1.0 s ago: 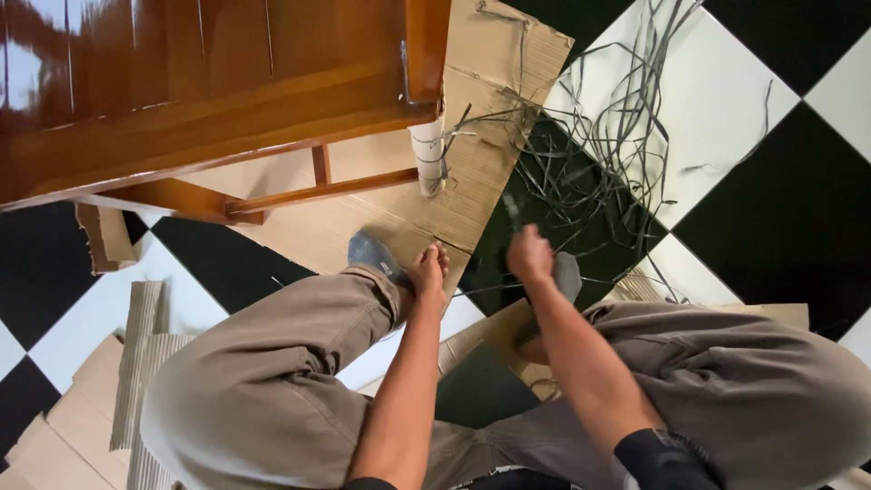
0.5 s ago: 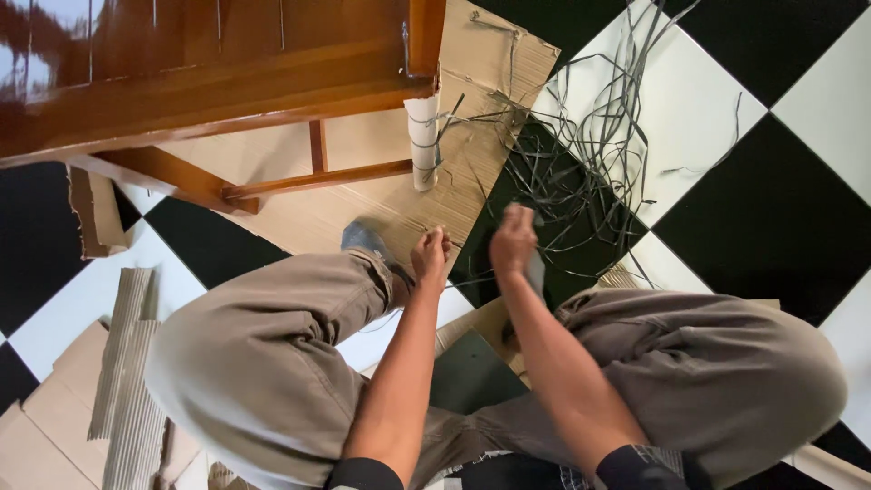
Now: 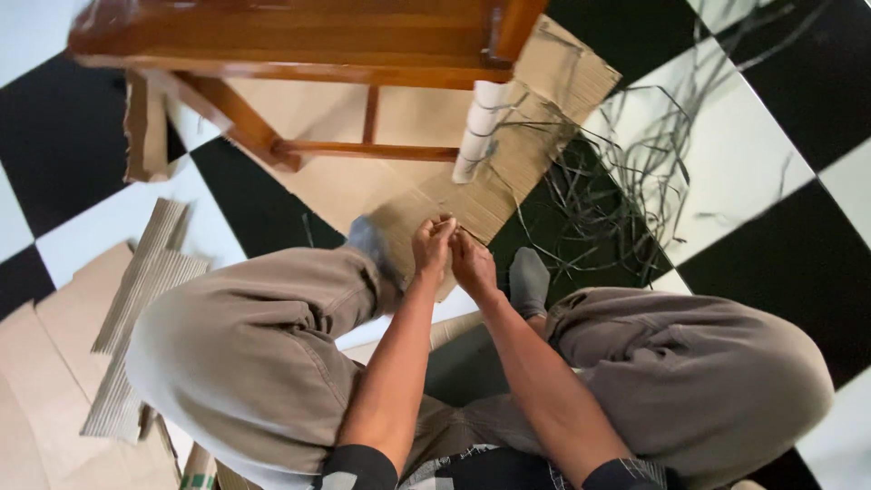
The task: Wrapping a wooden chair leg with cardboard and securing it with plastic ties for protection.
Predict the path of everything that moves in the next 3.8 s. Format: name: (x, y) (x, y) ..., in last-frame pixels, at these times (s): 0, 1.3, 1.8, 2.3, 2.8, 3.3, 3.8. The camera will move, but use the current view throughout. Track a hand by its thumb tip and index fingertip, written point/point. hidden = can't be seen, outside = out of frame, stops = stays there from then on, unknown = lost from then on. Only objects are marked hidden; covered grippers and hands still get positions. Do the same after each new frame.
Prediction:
black plastic tie: (455, 227) (387, 275) (372, 301) (369, 319) stops
wide corrugated cardboard strip: (136, 340) (136, 340) (136, 340) (156, 403) (186, 395) stops
narrow corrugated cardboard strip: (139, 272) (139, 272) (139, 272) (139, 272) (139, 272) (163, 318) (208, 313)
left hand: (453, 220)/(451, 220) (344, 279)/(337, 275) (272, 306)/(264, 304) (207, 292)/(197, 295) (239, 323)/(223, 318) (231, 326)/(207, 321) (265, 322)/(258, 314)
right hand: (452, 240)/(453, 236) (408, 274)/(417, 273) (409, 285)/(417, 285) (403, 291)/(412, 291) (404, 290)/(413, 291) stops

